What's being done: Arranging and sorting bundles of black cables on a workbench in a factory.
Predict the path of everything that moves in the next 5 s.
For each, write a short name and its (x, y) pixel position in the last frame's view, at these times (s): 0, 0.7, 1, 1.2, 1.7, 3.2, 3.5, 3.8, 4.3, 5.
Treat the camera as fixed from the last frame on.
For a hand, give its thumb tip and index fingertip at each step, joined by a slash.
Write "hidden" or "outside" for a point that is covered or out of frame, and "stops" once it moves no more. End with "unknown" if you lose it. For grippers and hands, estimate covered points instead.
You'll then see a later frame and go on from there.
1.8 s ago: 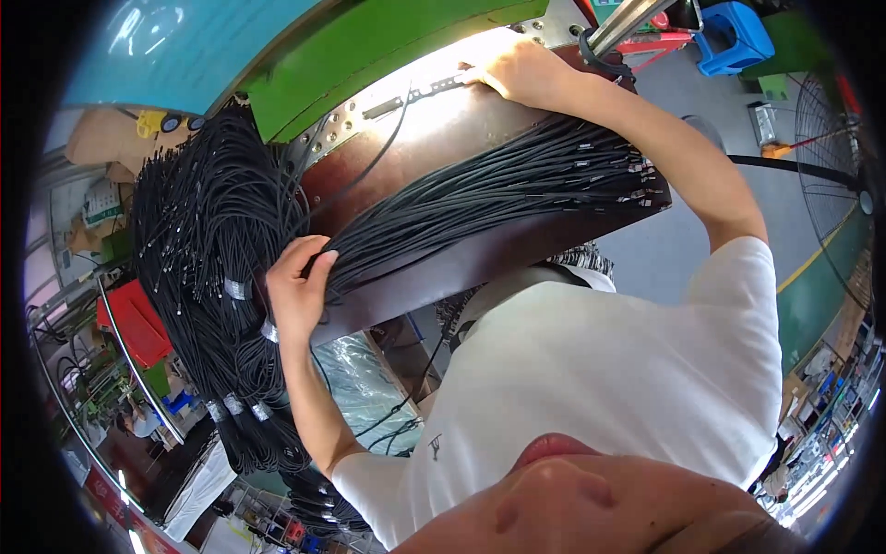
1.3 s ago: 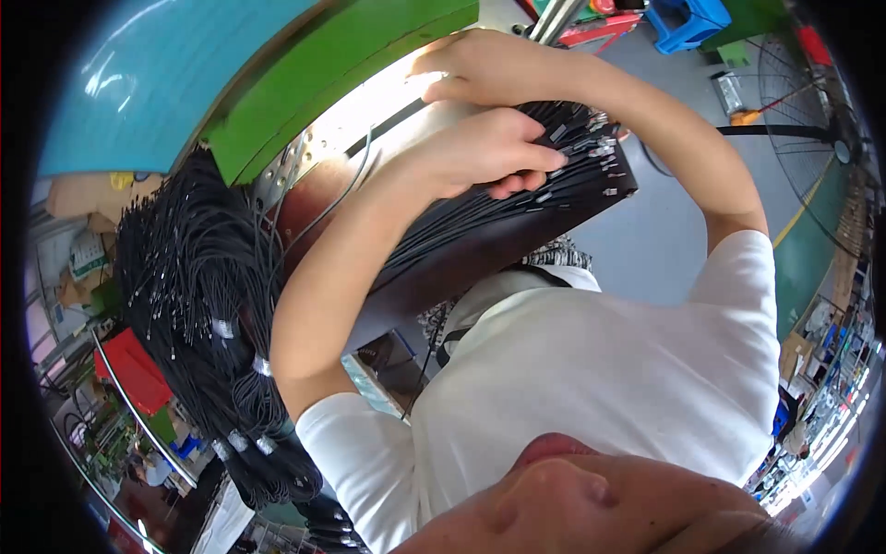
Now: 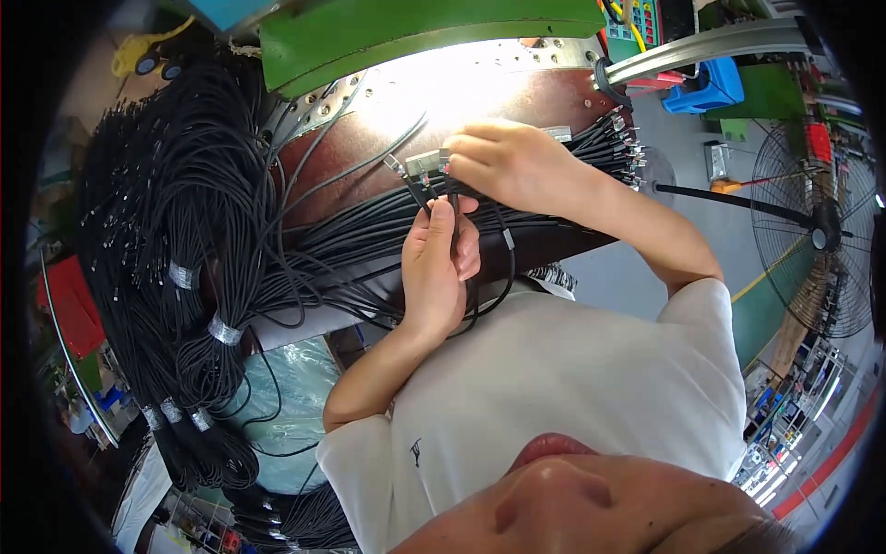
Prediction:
slotted metal fixture bar: (485, 148) (481, 148) (485, 150) (485, 149) (489, 149) (504, 140) (492, 143) (492, 143) (504, 141) (470, 149)
small bunch of black cables: (330, 159) (330, 159) (330, 159) (330, 159) (330, 159) (330, 159) (330, 159) (330, 159) (428, 84) hidden
small bunch of black cables: (443, 208) (462, 203) (466, 205) (469, 197) (494, 194) (526, 193) (520, 196) (523, 205) (515, 207) (515, 207)
left hand: (436, 199)/(468, 204) (463, 198)/(498, 214) (466, 196)/(500, 214) (467, 189)/(499, 210) (496, 192)/(523, 206) (536, 230)/(535, 221) (545, 247)/(538, 218) (373, 54)/(359, 42) (376, 18)/(415, 5) (125, 258)/(156, 245)
right hand: (474, 180)/(468, 167) (488, 156)/(488, 144) (487, 155)/(486, 145) (495, 156)/(486, 145) (522, 168)/(511, 151) (558, 155)/(551, 138) (543, 156)/(541, 142) (537, 145)/(536, 126) (498, 12)/outside (481, 121)/(470, 87)

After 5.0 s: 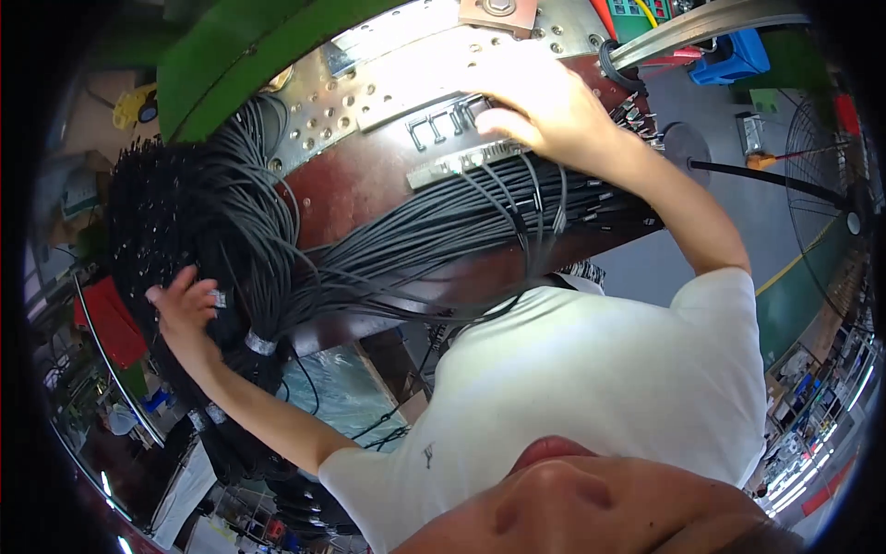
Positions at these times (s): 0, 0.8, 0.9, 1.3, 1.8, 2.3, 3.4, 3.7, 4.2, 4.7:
slotted metal fixture bar: (478, 157) (441, 16) (445, 14) hidden hidden hidden hidden hidden hidden hidden
slotted metal fixture bar: (432, 97) (454, 95) stops
small bunch of black cables: (523, 215) (404, 89) (401, 92) (429, 106) stops
black plastic molding runner: (450, 122) (472, 113) stops
left hand: (160, 282)/(189, 265) (387, 15)/(412, 22) (380, 17)/(411, 24) (365, 28)/(361, 15) (388, 26)/(376, 15) (389, 38)/(367, 18) (389, 35)/(347, 24) (384, 33)/(351, 22) (390, 31)/(345, 13) (407, 327)/(401, 316)
right hand: (488, 125)/(472, 91) (424, 44)/(425, 28) (435, 39)/(437, 27) (456, 18)/(464, 20) (468, 12)/(471, 16) (466, 12)/(463, 14) (481, 16)/(471, 13) (445, 11)/(436, 6) (463, 19)/(446, 10) (633, 232)/(635, 212)

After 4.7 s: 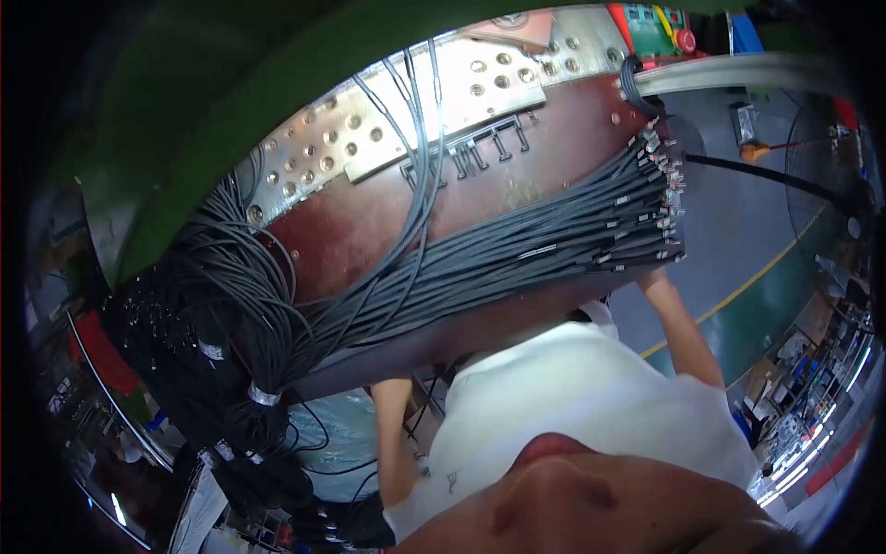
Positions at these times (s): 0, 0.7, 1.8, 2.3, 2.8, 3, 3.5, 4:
slotted metal fixture bar: (446, 132) (446, 132) (446, 132) (429, 101) (496, 168) (516, 195) stops
small bunch of black cables: hidden hidden hidden (524, 235) (590, 281) (517, 262) (492, 282) (506, 338)
black plastic molding runner: (468, 150) (468, 150) (709, 137) hidden hidden hidden hidden hidden
left hand: (411, 360)/(403, 347) (400, 329)/(389, 311) (323, 309)/(318, 292) (530, 260)/(501, 253) (590, 300)/(598, 305) (535, 284)/(553, 269) (502, 298)/(528, 298) (501, 368)/(514, 368)
right hand: (634, 243)/(635, 223) (615, 237)/(612, 219) (684, 140)/(680, 110) (448, 122)/(428, 103) (522, 166)/(516, 144) (564, 190)/(562, 177) (569, 197)/(560, 175) (584, 207)/(560, 203)

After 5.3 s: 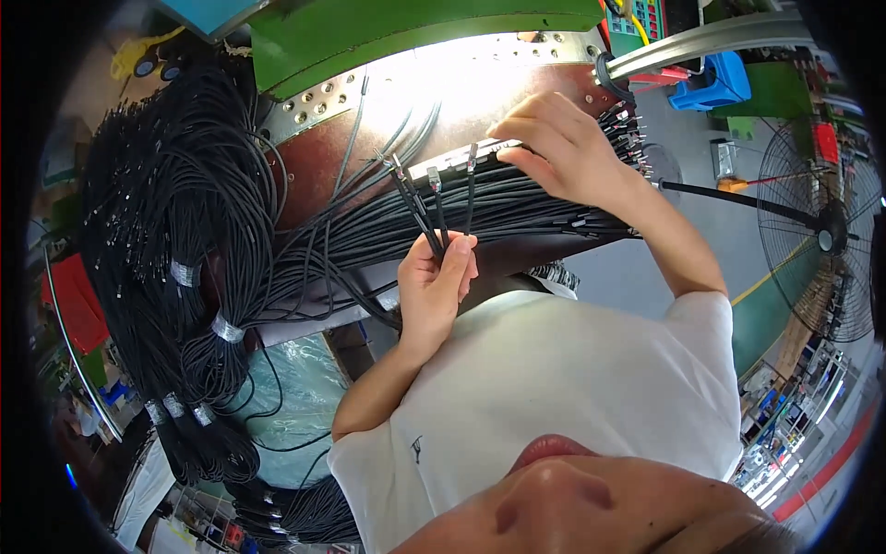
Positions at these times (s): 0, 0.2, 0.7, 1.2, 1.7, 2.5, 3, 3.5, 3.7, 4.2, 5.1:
slotted metal fixture bar: (473, 150) (492, 148) stops
small bunch of black cables: (439, 229) (438, 226) (451, 230) (455, 235) (413, 225) (438, 219) (443, 237) stops
yellow-handled cutting pliers: hidden hidden hidden hidden (614, 9) (563, 258) (535, 224) stops
left hand: (463, 238)/(472, 241) (464, 241)/(471, 247) (482, 240)/(487, 244) (482, 248)/(489, 250) (438, 244)/(442, 254) (461, 229)/(481, 214) (475, 238)/(474, 215) (475, 235)/(470, 206) (475, 231)/(472, 204) (466, 239)/(466, 219) (472, 222)/(472, 200)
right hand: (506, 164)/(503, 143) (507, 184)/(493, 168) (520, 221)/(517, 209) (679, 113)/(645, 116) (614, 25)/(623, 1) (557, 284)/(549, 225) (551, 233)/(532, 188) (550, 243)/(531, 193) (553, 232)/(536, 186) (554, 243)/(539, 191) (561, 235)/(542, 188)

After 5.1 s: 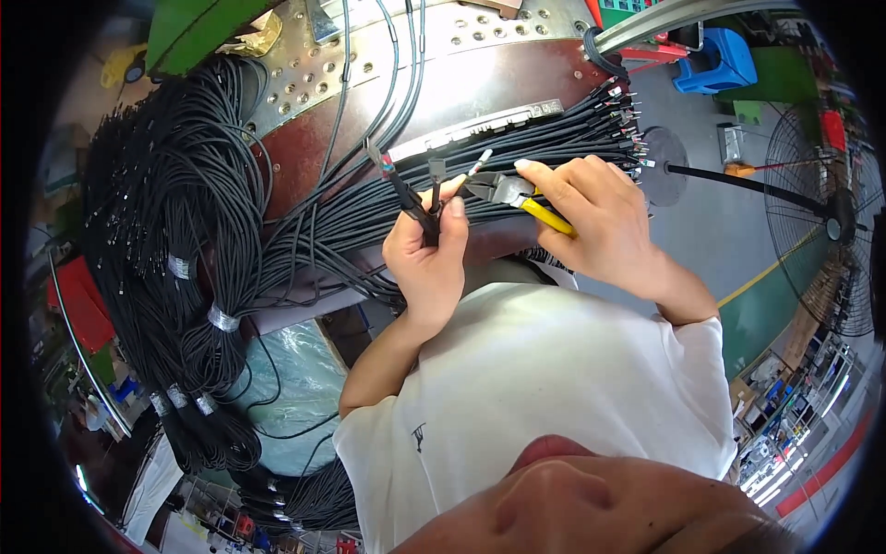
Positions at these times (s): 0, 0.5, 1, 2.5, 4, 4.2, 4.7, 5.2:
small bunch of black cables: (426, 215) (421, 211) (420, 207) (430, 181) (399, 222) (376, 221) (470, 183) (349, 224)
left hand: (455, 203)/(454, 181) (454, 203)/(454, 179) (452, 196)/(450, 175) (459, 185)/(444, 151) (419, 235)/(426, 233) (398, 228)/(410, 225) (484, 194)/(495, 209) (372, 229)/(374, 235)
right hand: (550, 216)/(525, 166) (544, 222)/(515, 180) (542, 211)/(517, 161) outside (533, 171)/(517, 152) (489, 170)/(476, 137) (522, 197)/(518, 182) (418, 244)/(414, 227)

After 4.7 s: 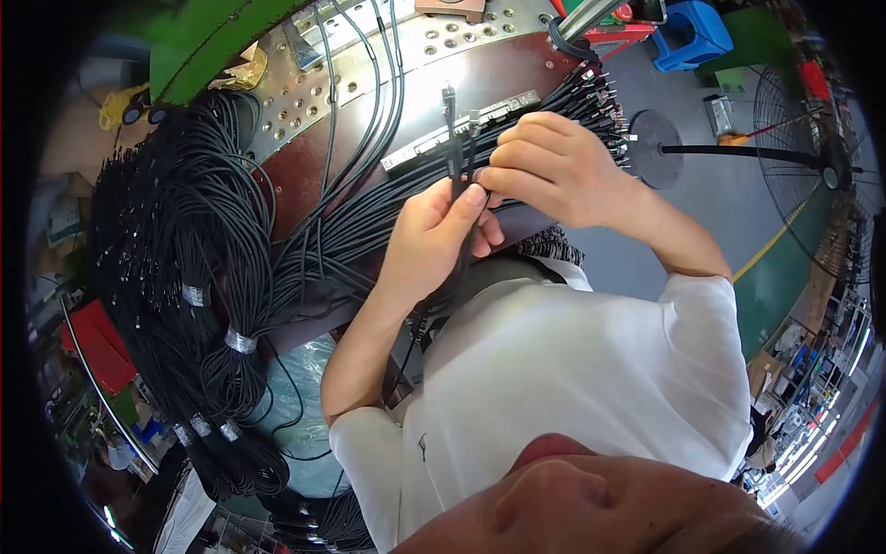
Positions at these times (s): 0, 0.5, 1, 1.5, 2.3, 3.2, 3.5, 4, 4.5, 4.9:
small bunch of black cables: (460, 180) (352, 235) (382, 266) (419, 215) (330, 219) (390, 207) (405, 202) (404, 188) (432, 182) (406, 184)
left hand: (474, 189)/(488, 203) (374, 238)/(378, 244) (398, 280)/(405, 285) (445, 213)/(457, 218) (377, 205)/(396, 182) (411, 208)/(422, 222) (424, 201)/(440, 207) (398, 194)/(434, 190) (429, 190)/(462, 192) (403, 195)/(434, 182)
right hand: (511, 186)/(503, 171) (419, 246)/(413, 230) (578, 118)/(582, 110) (487, 136)/(478, 113) (458, 139)/(449, 127) (459, 131)/(434, 117) (452, 172)/(428, 156) (443, 144)/(436, 133) (462, 146)/(444, 132) (478, 152)/(455, 135)

